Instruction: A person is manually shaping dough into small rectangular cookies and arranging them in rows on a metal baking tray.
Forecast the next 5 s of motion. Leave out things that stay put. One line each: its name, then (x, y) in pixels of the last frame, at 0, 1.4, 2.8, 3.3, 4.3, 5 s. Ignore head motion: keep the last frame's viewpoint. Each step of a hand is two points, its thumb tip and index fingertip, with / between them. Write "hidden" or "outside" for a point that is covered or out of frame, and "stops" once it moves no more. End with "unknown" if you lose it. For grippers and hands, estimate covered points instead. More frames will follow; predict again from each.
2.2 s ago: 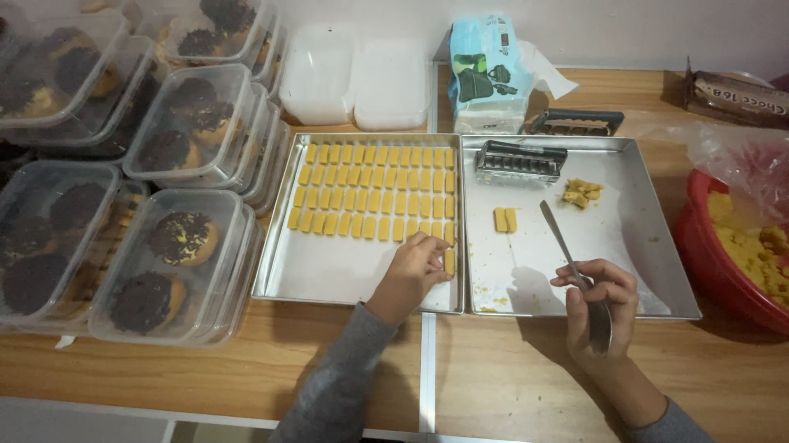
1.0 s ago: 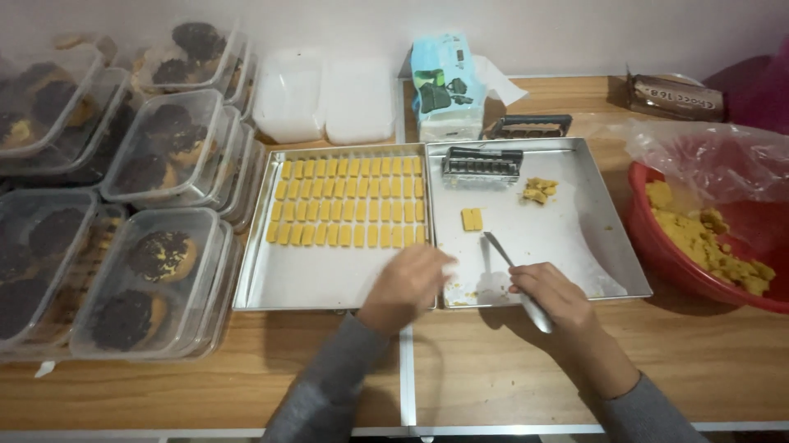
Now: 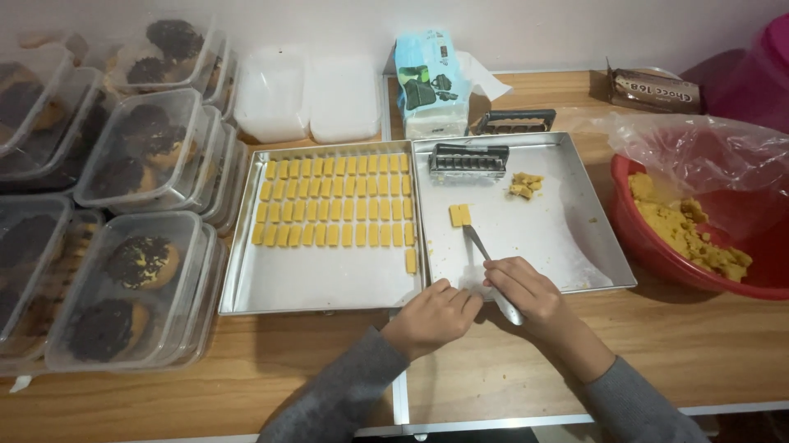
metal spoon: (492, 273) (488, 260) (485, 263) (503, 254) (520, 249) (516, 255)
rectangular yellow dough piece: (465, 215) (465, 208) hidden (447, 223) (454, 235) (454, 243)
left hand: (471, 307)/(471, 306) (471, 308)/(467, 307) (465, 201)/(458, 197) (453, 222)/(445, 210) (457, 243)/(447, 219) (456, 243)/(439, 215)
right hand: (476, 287)/(476, 277) (486, 278)/(473, 254) (489, 300)/(476, 250) (475, 299)/(495, 268) (543, 260)/(527, 258) (532, 264)/(527, 266)

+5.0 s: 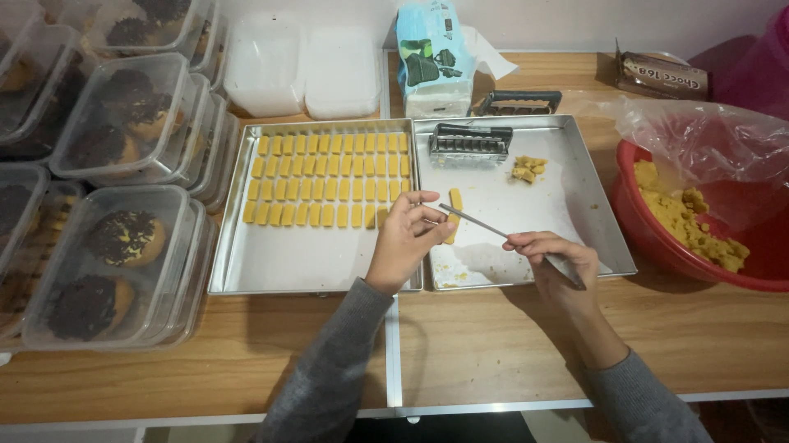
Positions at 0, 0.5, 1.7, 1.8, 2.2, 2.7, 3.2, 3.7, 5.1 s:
metal spoon: (515, 241) (515, 239) (482, 271) (482, 271) (477, 265) (480, 263) (482, 263) (479, 260) (476, 267)
left hand: (455, 228)/(438, 198) (452, 224)/(435, 197) (468, 234)/(454, 203) (467, 234)/(454, 203) (468, 233)/(453, 200) (465, 228)/(448, 216) (473, 231)/(450, 221) (469, 227)/(450, 211) (446, 218)/(444, 195)
right hand: (532, 251)/(526, 253) (529, 249)/(525, 250) (464, 290)/(474, 291) (468, 289)/(478, 290) (458, 288)/(470, 293) (468, 289)/(479, 295) (461, 286)/(471, 297) (463, 282)/(475, 291) (454, 295)/(472, 299)

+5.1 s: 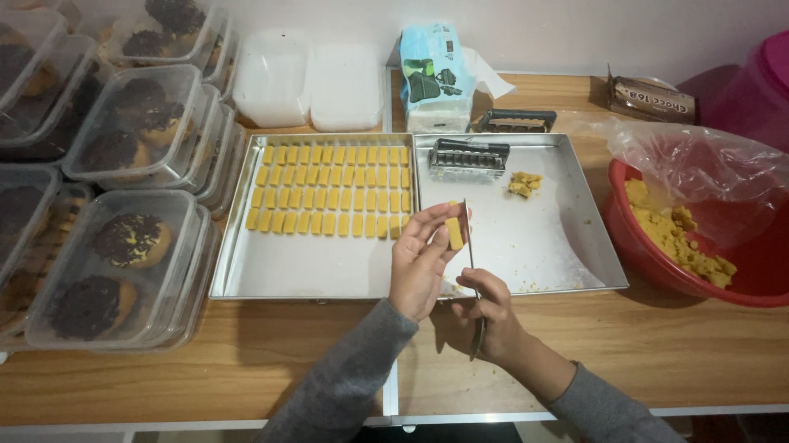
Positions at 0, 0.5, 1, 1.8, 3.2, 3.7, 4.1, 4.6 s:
metal spoon: (473, 277) (472, 281) (472, 285) (474, 293) (478, 291) (478, 285) (472, 289) (463, 289)
rectangular yellow dough piece: (454, 233) (451, 232) (448, 231) (434, 223) (436, 221) (428, 225) stops
left hand: (446, 229)/(444, 207) (444, 226)/(444, 204) (440, 228)/(443, 207) (427, 221)/(428, 199) (423, 218)/(430, 200) (412, 214)/(424, 207) (416, 216)/(422, 207) (420, 217)/(426, 208)
right hand: (451, 305)/(470, 309) (452, 312)/(467, 317) (452, 322)/(469, 318) (469, 324)/(476, 333) (477, 322)/(481, 326) (475, 313)/(482, 318) (465, 318)/(472, 319) (457, 321)/(469, 322)

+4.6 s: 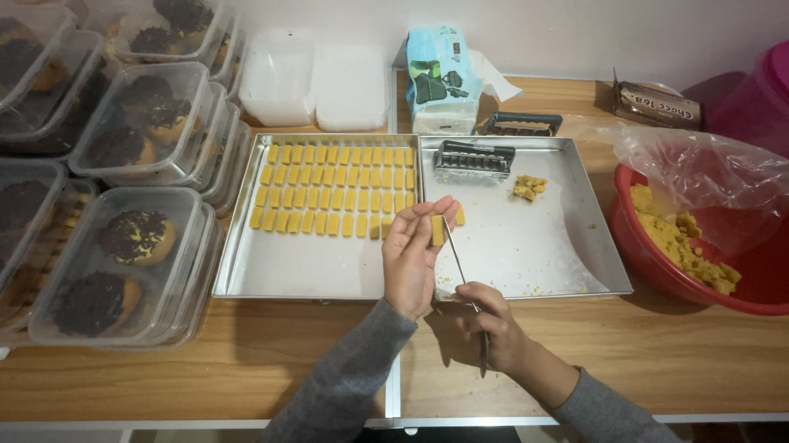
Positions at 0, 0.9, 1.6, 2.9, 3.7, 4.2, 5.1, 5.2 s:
metal spoon: (467, 292) (500, 268) (513, 261) (519, 261) (522, 261) (523, 261) (517, 257) (517, 257)
rectangular yellow dough piece: (438, 230) (436, 234) (424, 228) (400, 257) stops
left hand: (425, 219)/(432, 210) (433, 225)/(426, 211) (425, 218)/(423, 213) (394, 249)/(399, 244) (397, 273)/(397, 245) (397, 273)/(399, 245) (405, 276)/(410, 249) (407, 276)/(410, 249)
right hand: (461, 324)/(473, 325) (492, 293)/(503, 301) (509, 282)/(519, 287) (514, 278)/(523, 284) (517, 278)/(526, 284) (520, 278)/(529, 283) (524, 272)/(522, 274) (523, 272)/(522, 273)

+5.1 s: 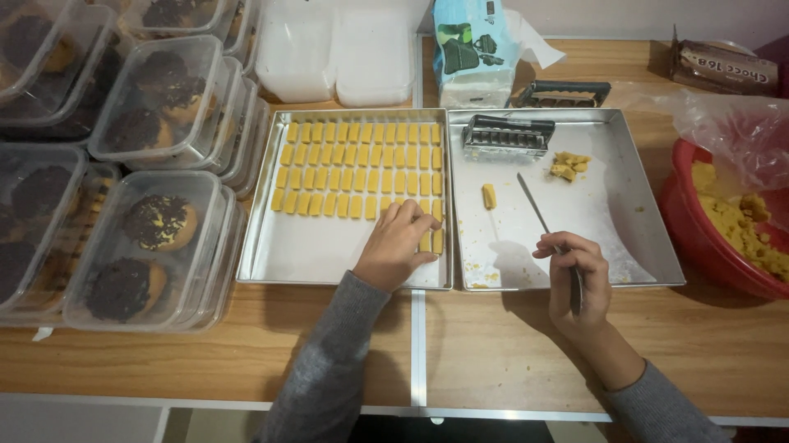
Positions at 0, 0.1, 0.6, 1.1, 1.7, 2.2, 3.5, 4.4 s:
metal spoon: (554, 242) (553, 242) (553, 241) (554, 241) (541, 257) (525, 262) (525, 259) (510, 244)
left hand: (430, 259)/(434, 231) (431, 259)/(434, 231) (431, 258)/(433, 230) (417, 257)/(421, 227) (430, 259)/(427, 228) (452, 255)/(463, 240) (496, 289)/(485, 293) (497, 292)/(485, 295)
right hand: (560, 259)/(558, 261) (559, 259)/(558, 260) (562, 260)/(559, 260) (563, 255)/(562, 257) (520, 284)/(534, 256) (502, 281)/(511, 261) (504, 274)/(509, 261) (500, 275)/(493, 237)

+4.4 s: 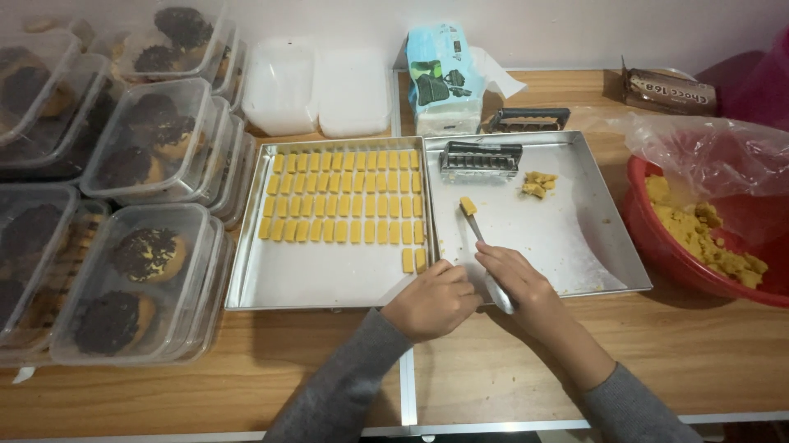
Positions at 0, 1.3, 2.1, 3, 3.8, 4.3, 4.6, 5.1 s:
metal spoon: (488, 258) (485, 286) (487, 288) (498, 277) (480, 283) stops
rectangular yellow dough piece: (469, 206) (442, 245) (437, 241) (433, 242) (443, 243) stops
left hand: (480, 306)/(470, 309) (445, 247)/(434, 211) (438, 244)/(424, 204) (445, 250)/(445, 234) (444, 244)/(439, 225) (445, 246)/(434, 220) (444, 244)/(435, 222) (441, 241)/(435, 225)
right hand: (481, 290)/(471, 253) (491, 318)/(491, 293) (504, 326)/(494, 310) (508, 316)/(503, 297) (476, 335)/(487, 307) (465, 349)/(482, 311) (470, 335)/(485, 310) (465, 346)/(485, 307)

